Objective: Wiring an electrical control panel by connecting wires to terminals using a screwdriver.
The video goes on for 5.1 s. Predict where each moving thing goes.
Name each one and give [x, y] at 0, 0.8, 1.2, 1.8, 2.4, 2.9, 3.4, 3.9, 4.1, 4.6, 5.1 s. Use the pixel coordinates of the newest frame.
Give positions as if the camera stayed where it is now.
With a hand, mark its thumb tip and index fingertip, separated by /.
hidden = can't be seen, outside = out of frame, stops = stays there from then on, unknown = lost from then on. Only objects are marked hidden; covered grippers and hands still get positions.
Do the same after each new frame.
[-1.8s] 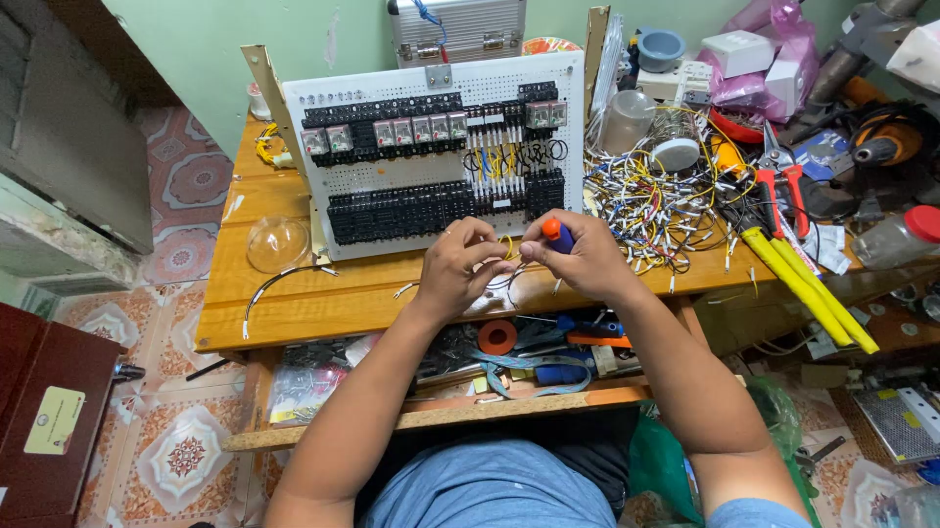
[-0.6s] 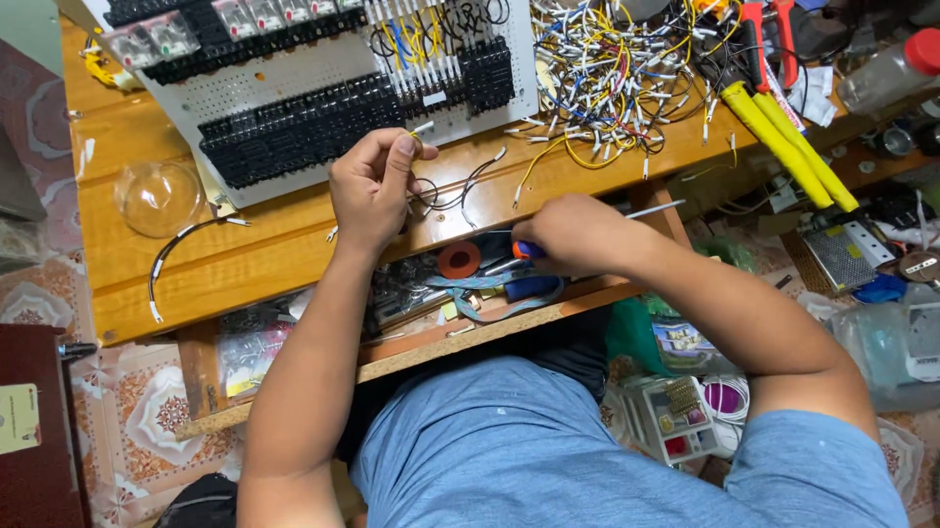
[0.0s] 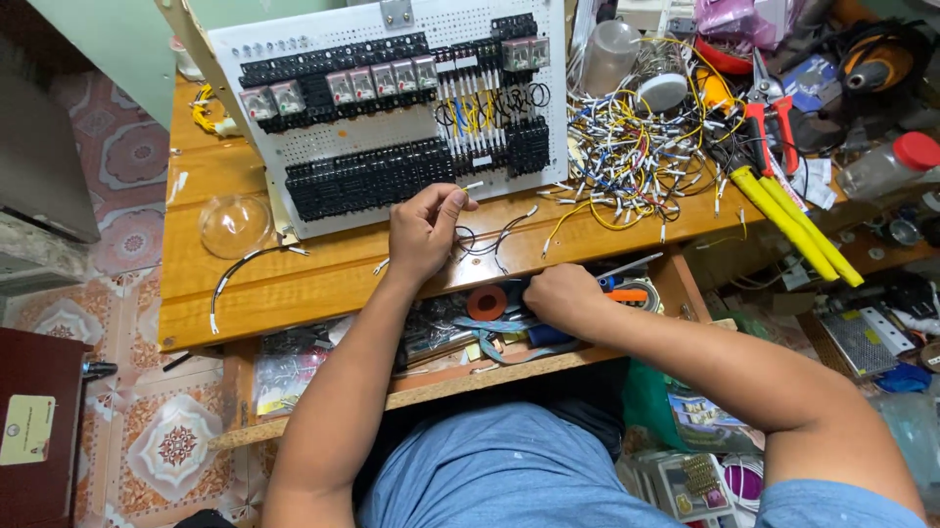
orange and blue screwdriver: [590, 282] [528, 239] [484, 196] [500, 198] [506, 192] [497, 199] [517, 181] [508, 188] [500, 195] [529, 177] [518, 180]
short yellow wire: [466, 189] [471, 225] [467, 228] [460, 235] stops
short black wire with white ends: [513, 274] [490, 257] [446, 206] [455, 194] [457, 196] [457, 207] [463, 192] [472, 208] [464, 214] [422, 134] [425, 130]
left hand: [460, 190]/[468, 202] [473, 234]/[461, 215] [421, 199]/[440, 190] [454, 198]/[454, 176] [446, 192]/[456, 186] [458, 208]/[469, 206] [455, 196]/[458, 189] [477, 220]/[473, 206] [470, 219]/[468, 209] [420, 143]/[415, 132] [417, 128]/[414, 126]
right hand: [539, 294]/[549, 298] [499, 262]/[495, 249] [451, 220]/[454, 198] [463, 216]/[461, 198] [468, 203]/[462, 186] [454, 208]/[455, 195] [475, 177]/[475, 175] [469, 199]/[472, 192] [469, 211]/[466, 202] [486, 177]/[486, 170] [480, 184]/[478, 170]

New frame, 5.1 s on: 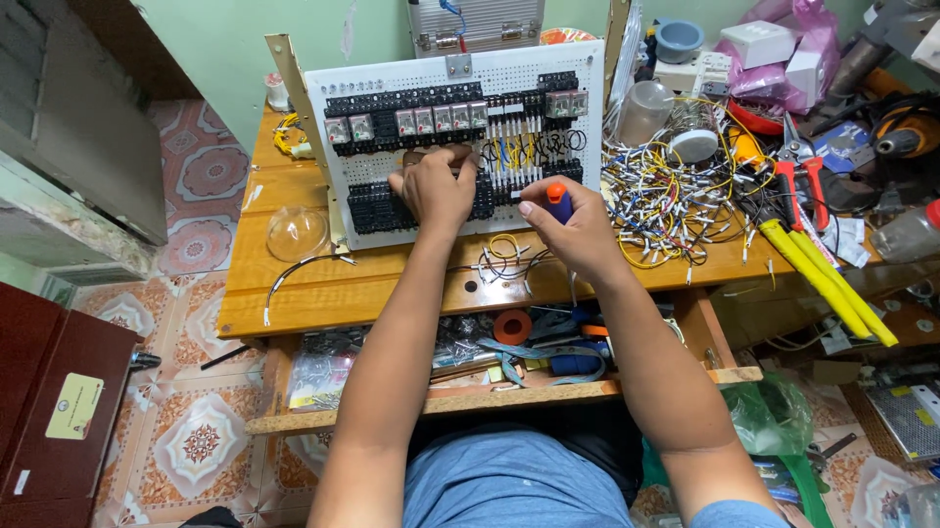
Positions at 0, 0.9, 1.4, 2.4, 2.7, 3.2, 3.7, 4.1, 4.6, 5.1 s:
orange and blue screwdriver: [560, 205] [525, 150] [508, 150] [485, 144] [486, 147] hidden hidden hidden hidden [496, 145]
right hand: [524, 206]/[524, 195] [508, 158]/[514, 142] [492, 153]/[495, 143] [479, 140]/[475, 134] [492, 148]/[475, 134] [479, 135]/[470, 120] [476, 138]/[464, 112] [460, 145]/[472, 123] [471, 149]/[473, 134] [492, 142]/[511, 136]

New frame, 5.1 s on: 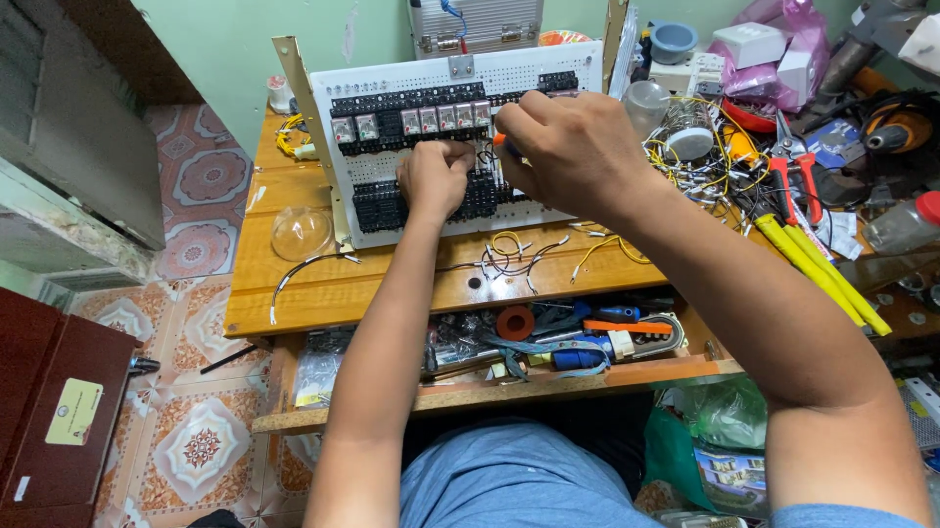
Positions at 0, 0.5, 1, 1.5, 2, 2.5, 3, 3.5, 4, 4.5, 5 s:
orange and blue screwdriver: [504, 142] [528, 173] [515, 188] [518, 200] [513, 193] [517, 195] [516, 198] [515, 199] [507, 198] stops
right hand: [501, 139]/[518, 134] [526, 170]/[538, 162] [514, 196]/[526, 191] [508, 219]/[505, 203] [521, 213]/[521, 204] [519, 219]/[520, 211] [517, 220]/[522, 214] [516, 220]/[520, 214] [509, 220]/[503, 205] [500, 224]/[488, 192] [506, 212]/[494, 190]

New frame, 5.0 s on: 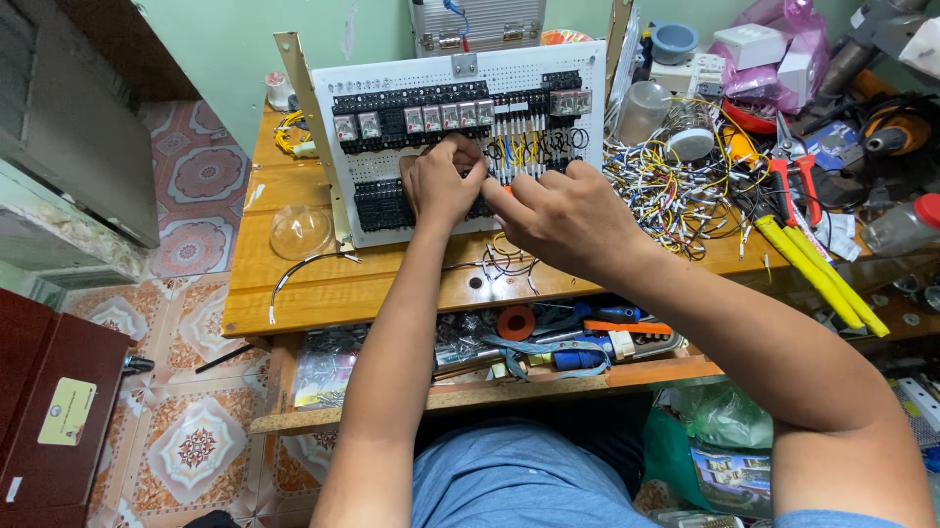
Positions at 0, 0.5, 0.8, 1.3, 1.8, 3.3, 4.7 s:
orange and blue screwdriver: [505, 191] [501, 191] [553, 193] [636, 182] [632, 189] [563, 232] [566, 243]
short black wire with white ends: [536, 258] [536, 258] [536, 258] [536, 258] [536, 258] [540, 239] [536, 223]
left hand: [483, 163]/[478, 156] [486, 161]/[478, 156] [483, 161]/[480, 153] [482, 158]/[479, 153] [482, 152]/[479, 149] [526, 214]/[524, 207] [525, 249]/[524, 219]
right hand: [506, 209]/[493, 187] [495, 217]/[518, 211] [545, 187]/[554, 179] [663, 166]/[656, 168] [649, 169]/[642, 172] [555, 249]/[548, 234] [540, 247]/[538, 241]

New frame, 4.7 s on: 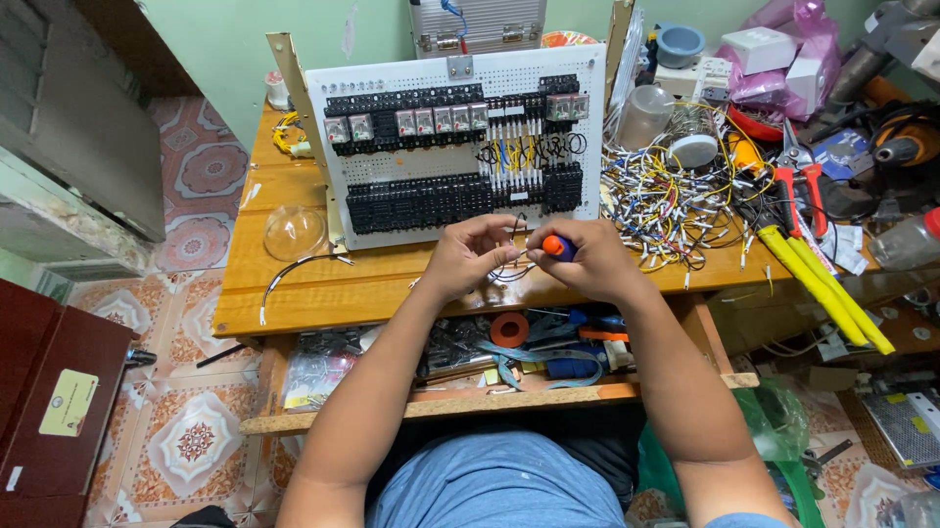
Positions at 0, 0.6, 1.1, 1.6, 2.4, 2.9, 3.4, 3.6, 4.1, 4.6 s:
orange and blue screwdriver: [560, 249] [580, 240] [575, 228] [569, 228] [562, 236] [564, 234] [559, 236] [551, 239] [564, 230] [557, 234]
short black wire with white ends: [520, 232] [526, 259] [531, 244] [519, 228] [515, 234] [512, 228] [510, 224] [512, 224] [515, 232] [511, 236]
left hand: [519, 254]/[519, 223] [533, 281]/[531, 271] [530, 262]/[526, 255] [514, 233]/[523, 227] [514, 233]/[520, 228] [511, 231]/[514, 220] [508, 225]/[506, 215] [509, 228]/[507, 218] [512, 234]/[509, 223] [508, 237]/[508, 229]
right hand: [533, 253]/[531, 247] [533, 244]/[536, 240] [538, 224]/[544, 235] [536, 215]/[541, 234] [525, 231]/[531, 247] [527, 226]/[528, 238] [519, 241]/[522, 235] [516, 245]/[517, 237] [529, 230]/[531, 224] [521, 237]/[524, 230]

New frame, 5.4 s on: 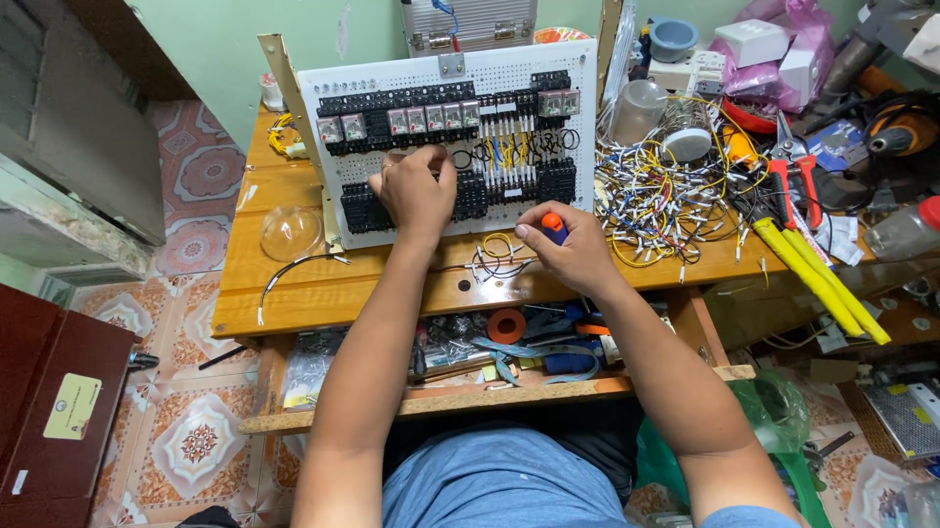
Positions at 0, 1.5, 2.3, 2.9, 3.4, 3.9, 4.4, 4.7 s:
orange and blue screwdriver: [555, 230] [556, 218] [494, 145] [490, 143] [484, 148] [482, 149] [461, 145] hidden
right hand: [519, 230]/[520, 224] [525, 220]/[518, 208] [478, 149]/[483, 130] [473, 150]/[474, 131] [468, 154]/[467, 136] [466, 154]/[463, 136] [439, 147]/[459, 134] [454, 133]/[453, 126]

